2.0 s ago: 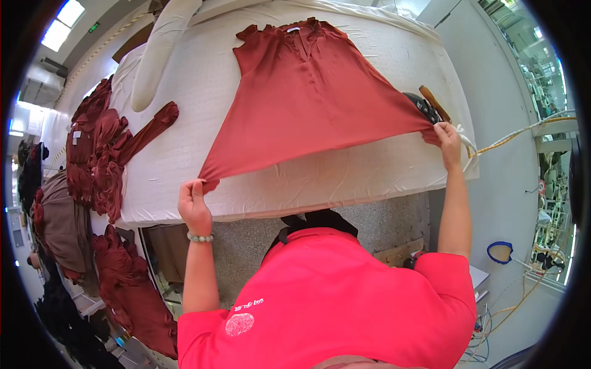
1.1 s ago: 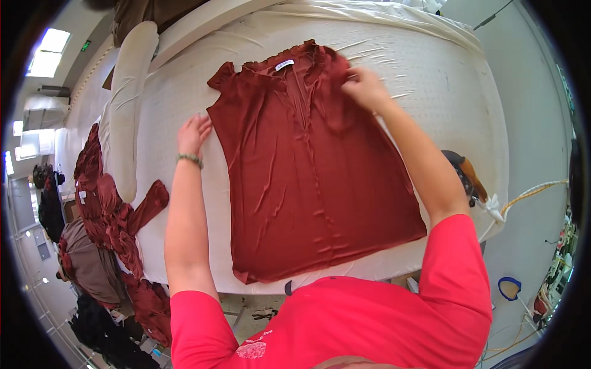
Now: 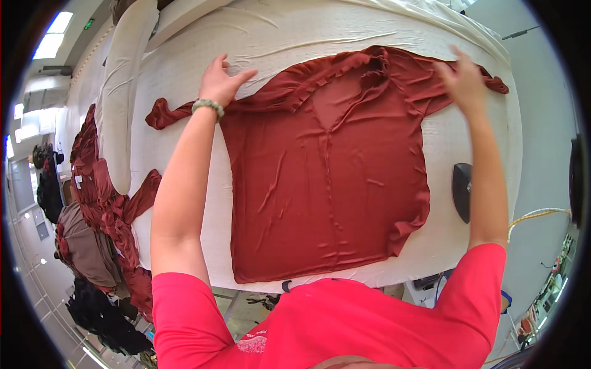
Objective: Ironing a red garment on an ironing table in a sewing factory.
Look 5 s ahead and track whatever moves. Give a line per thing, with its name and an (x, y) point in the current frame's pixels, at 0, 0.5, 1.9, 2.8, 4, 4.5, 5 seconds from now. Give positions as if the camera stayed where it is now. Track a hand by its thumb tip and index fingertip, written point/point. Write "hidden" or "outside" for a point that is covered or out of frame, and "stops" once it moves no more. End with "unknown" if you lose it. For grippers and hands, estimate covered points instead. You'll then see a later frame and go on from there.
dark red long-sleeved blouse: (328, 161) (329, 160) (330, 165) (333, 179) (332, 181) (330, 172) (332, 177)
left hand: (251, 69)/(225, 56) (282, 60)/(265, 53) (307, 112)/(309, 93) (328, 257)/(334, 252) (327, 251)/(328, 251) (337, 257)/(337, 256) (255, 241)/(242, 238)
right hand: (440, 65)/(455, 47) (349, 42)/(356, 32) (345, 93)/(342, 78) (417, 234)/(424, 223) (445, 230)/(442, 224) (438, 235)/(434, 231) (386, 242)/(392, 229)

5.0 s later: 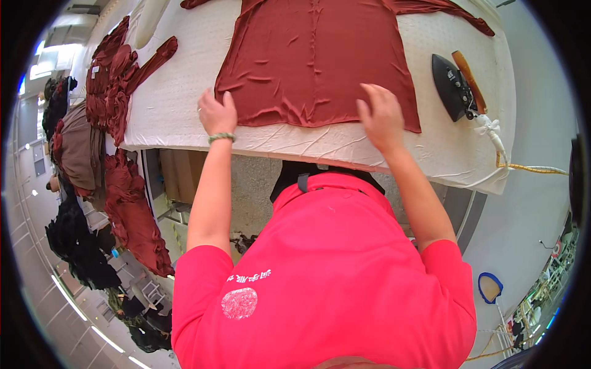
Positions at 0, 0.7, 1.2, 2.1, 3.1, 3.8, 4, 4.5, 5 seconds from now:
dark red long-sleeved blouse: (314, 46) (314, 46) (308, 63) (310, 65) (320, 81) (320, 81) (324, 77) (321, 68) (319, 64)
left hand: (234, 93)/(224, 90) (291, 32)/(304, 22) outside (314, 7)/(312, 5) (283, 47)/(292, 32) outside outside outside outside
right hand: (362, 101)/(366, 85) (316, 113)/(328, 86) (331, 147)/(331, 146) (311, 126)/(305, 133) (326, 79)/(334, 61) (333, 9)/outside (298, 41)/(313, 13) unknown

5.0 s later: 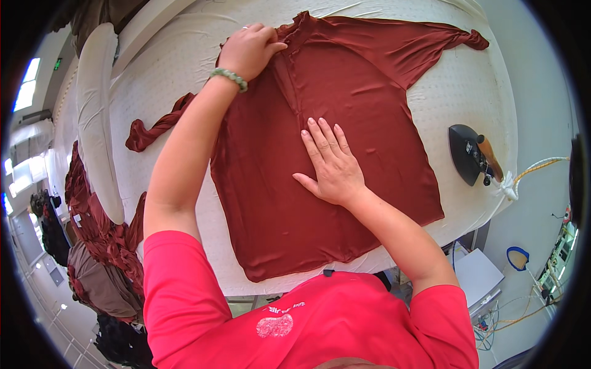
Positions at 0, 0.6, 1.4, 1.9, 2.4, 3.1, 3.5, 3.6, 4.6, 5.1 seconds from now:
dark red long-sleeved blouse: (312, 143) (316, 143) (319, 145) (319, 145) (319, 145) (319, 145) (319, 145) (319, 145) (322, 161) (324, 160)
left hand: (283, 49)/(271, 42) (282, 76)/(294, 67) (278, 136)/(279, 113) (283, 112)/(285, 90) (271, 65)/(293, 51) (329, 183)/(327, 156) (327, 257)/(333, 244) (283, 244)/(273, 234) (239, 248)/(235, 254) (239, 248)/(235, 252)
right hand: (299, 175)/(307, 130) (289, 185)/(294, 139) (343, 132)/(334, 106) (317, 117)/(306, 93) (295, 207)/(287, 168) (338, 187)/(339, 159) (356, 253)/(355, 233) (366, 229)/(371, 208) (324, 236)/(322, 210) unknown

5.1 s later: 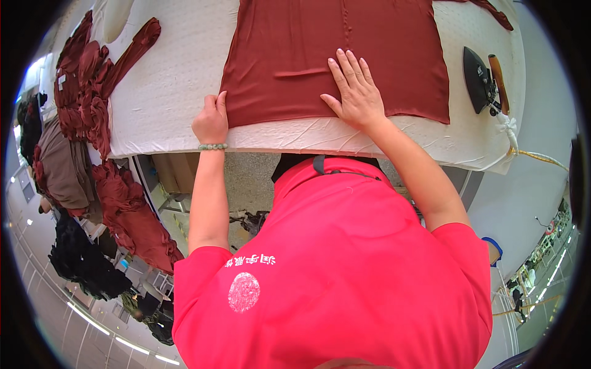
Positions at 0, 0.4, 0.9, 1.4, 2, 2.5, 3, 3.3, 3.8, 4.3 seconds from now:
dark red long-sleeved blouse: (342, 32) (343, 30) (341, 29) (328, 21) (339, 26) stops
left hand: (222, 98)/(216, 104) (344, 105)/(348, 87) (384, 90)/(383, 62) (384, 93)/(382, 61) (340, 116)/(335, 90) (329, 81)/(330, 60) (328, 24)/(335, 0) outside outside outside

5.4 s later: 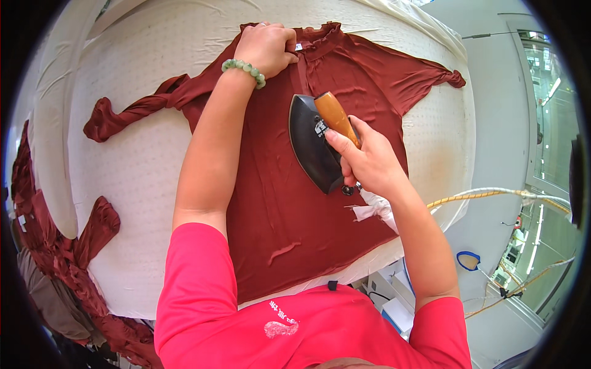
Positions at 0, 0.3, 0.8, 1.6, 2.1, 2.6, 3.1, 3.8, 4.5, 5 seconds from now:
black steam iron with wooden handle: (323, 140) (313, 111) (340, 164) (322, 106) (323, 108) (316, 100) (316, 102) (342, 227) (327, 112) (354, 186)
left hand: (292, 57)/(286, 50) (298, 54)/(293, 47) (314, 55)/(304, 47) (308, 50)/(301, 44) (295, 50)/(307, 47) (294, 46)/(303, 42) (294, 48)/(305, 48) (301, 50)/(309, 49) (253, 167)/(258, 135) (285, 185)/(299, 161)
right hand: (329, 133)/(334, 136) (316, 92)/(325, 109) (351, 159)/(355, 153) (332, 81)/(339, 108) (333, 83)/(343, 108) (324, 77)/(338, 98) (323, 80)/(340, 99) (345, 246)/(358, 219) (326, 91)/(339, 111) (357, 180)/(373, 167)

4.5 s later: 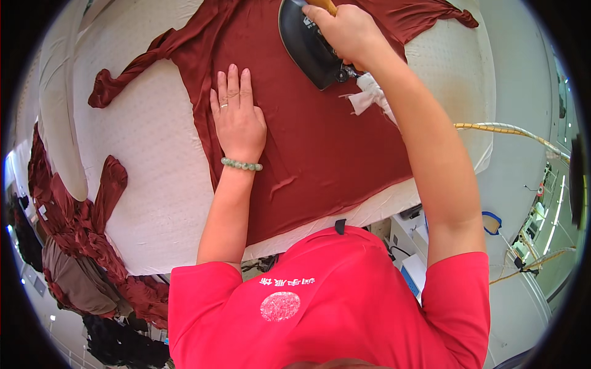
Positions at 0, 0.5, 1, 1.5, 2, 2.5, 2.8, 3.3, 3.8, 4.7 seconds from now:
dark red long-sleeved blouse: (295, 101) (295, 101) (295, 101) (295, 101) (295, 101) (295, 101) (295, 101) (300, 107) (326, 129) (317, 139)
black steam iron with wooden handle: (312, 39) (355, 117) (322, 130) (347, 194) (437, 151) (451, 136) (464, 147) (464, 147) (456, 142) (387, 187)
left hand: (247, 103)/(246, 71) (280, 118)/(289, 90) (258, 150)/(259, 129) (275, 209)/(275, 199) (353, 207)/(339, 183) (347, 202)/(336, 183) (341, 205)/(329, 192) (340, 205)/(331, 195) (320, 215)/(307, 205) (324, 189)/(328, 195)
right hand: (306, 17)/(327, 39) (355, 106)/(374, 96) (326, 124)/(338, 106) (361, 205)/(356, 185) (439, 154)/(445, 137) (456, 127)/(459, 123) (449, 147)/(459, 135) (416, 149)/(417, 151) (460, 135)/(470, 127) (389, 187)/(394, 176)

